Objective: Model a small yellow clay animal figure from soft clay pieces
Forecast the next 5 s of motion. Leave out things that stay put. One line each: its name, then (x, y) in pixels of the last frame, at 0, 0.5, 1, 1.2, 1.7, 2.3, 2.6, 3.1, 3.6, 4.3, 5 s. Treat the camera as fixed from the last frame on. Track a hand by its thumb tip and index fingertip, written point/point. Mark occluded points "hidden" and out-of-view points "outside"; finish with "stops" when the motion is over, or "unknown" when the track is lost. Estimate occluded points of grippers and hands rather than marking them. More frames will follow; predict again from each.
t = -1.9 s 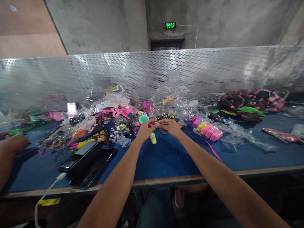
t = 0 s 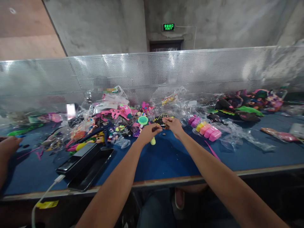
left hand: (162, 130)/(162, 129) (165, 128)/(165, 131) (159, 126)/(159, 122) (159, 126)/(159, 124) (155, 121)/(155, 127) (152, 121)/(155, 118) (156, 123)/(156, 124) (156, 122)/(156, 120) (153, 119)/(151, 127) (155, 122)/(155, 120) (154, 121)/(155, 122)
right hand: (162, 120)/(162, 120) (161, 122)/(161, 121) (158, 124)/(157, 125) (159, 124)/(158, 128) (159, 122)/(157, 125) (160, 123)/(158, 124) (158, 125)/(157, 126) stops

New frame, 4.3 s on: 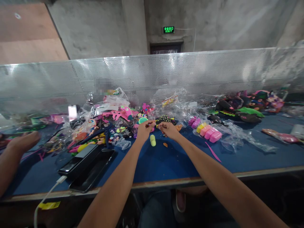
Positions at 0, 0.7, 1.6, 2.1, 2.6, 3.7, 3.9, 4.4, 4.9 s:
pale yellow clay body: (152, 141) (152, 141) (152, 141) (152, 141) (152, 141) (147, 124) (147, 125) (152, 127) (152, 128)
left hand: (156, 123)/(156, 121) (155, 123)/(155, 124) (155, 123)/(155, 122) (157, 128)/(159, 123) (152, 126)/(153, 127) (146, 122)/(150, 124) (146, 122)/(149, 125) (150, 123)/(152, 129) (150, 124)/(153, 130)
right hand: (158, 127)/(158, 129) (158, 127)/(157, 129) (158, 126)/(158, 124) (158, 125)/(157, 125) (159, 129)/(159, 131) (162, 130)/(161, 129) (156, 126)/(155, 125) stops

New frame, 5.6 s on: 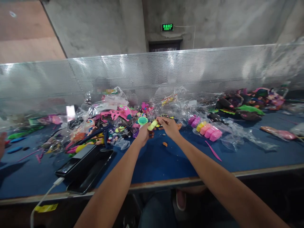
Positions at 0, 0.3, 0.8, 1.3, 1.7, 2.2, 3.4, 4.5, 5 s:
left hand: (152, 123)/(155, 126) (153, 120)/(158, 127) (151, 120)/(156, 125) (151, 123)/(154, 129) (151, 120)/(155, 126) (156, 121)/(159, 124) (156, 121)/(157, 128) (162, 132)/(161, 130) (163, 131)/(161, 130)
right hand: (158, 120)/(155, 118) (156, 123)/(154, 118) (156, 122)/(153, 121) (153, 125)/(153, 126) (155, 123)/(152, 121) (157, 121)/(154, 122) (155, 121)/(155, 126) (156, 123)/(154, 123) (156, 124)/(153, 121)

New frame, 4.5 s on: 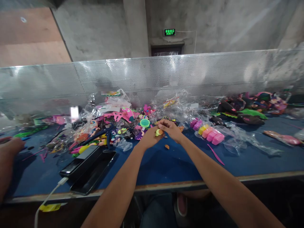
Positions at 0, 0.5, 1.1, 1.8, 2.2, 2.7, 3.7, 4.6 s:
pale yellow clay body: (158, 132) (157, 131) (157, 129) (155, 123) (154, 124) (155, 127) (163, 141) (162, 141)
left hand: (164, 134)/(163, 133) (165, 133)/(163, 132) (161, 133)/(159, 122) (158, 123)/(157, 122) (154, 121)/(155, 120) (156, 121)/(159, 126) (164, 141)/(165, 135) (155, 138)/(156, 140)
right hand: (159, 125)/(157, 125) (159, 127)/(156, 123) (160, 124)/(158, 120) (160, 125)/(158, 119) (163, 120)/(161, 117) (159, 125)/(158, 120) (164, 126)/(164, 124) (164, 123)/(164, 122)

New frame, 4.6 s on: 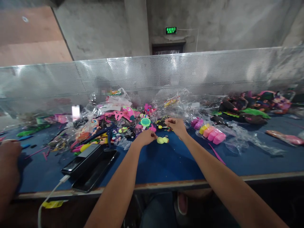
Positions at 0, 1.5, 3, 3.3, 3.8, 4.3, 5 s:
pale yellow clay body: (162, 140) (162, 140) (157, 128) stops
left hand: (156, 137)/(156, 139) (162, 129)/(161, 125) (161, 131)/(160, 127) (162, 131)/(161, 127) (162, 128)/(162, 126) (160, 127)/(162, 128) (163, 130)/(161, 130)
right hand: (165, 122)/(165, 122) (162, 123)/(162, 122) (164, 120)/(163, 122) (163, 123)/(163, 123) (162, 124)/(161, 123) (161, 125)/(161, 127) (161, 125)/(159, 127)

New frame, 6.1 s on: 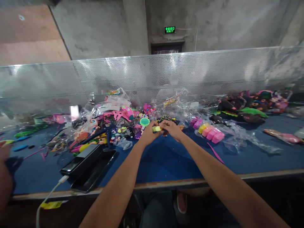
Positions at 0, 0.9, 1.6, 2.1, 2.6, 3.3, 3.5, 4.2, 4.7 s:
left hand: (163, 132)/(158, 128) (164, 132)/(159, 128) (162, 127)/(161, 123) (160, 126)/(159, 124) (161, 126)/(160, 123) (161, 127)/(161, 124) (162, 127)/(160, 124) (158, 128)/(158, 122) (157, 126)/(156, 120)
right hand: (159, 125)/(161, 127) (160, 122)/(161, 126) (160, 125)/(157, 124) (159, 126)/(155, 123) (163, 127)/(155, 122) (166, 125)/(158, 118) (164, 123)/(159, 118) (163, 124)/(159, 119) (159, 127)/(157, 121)

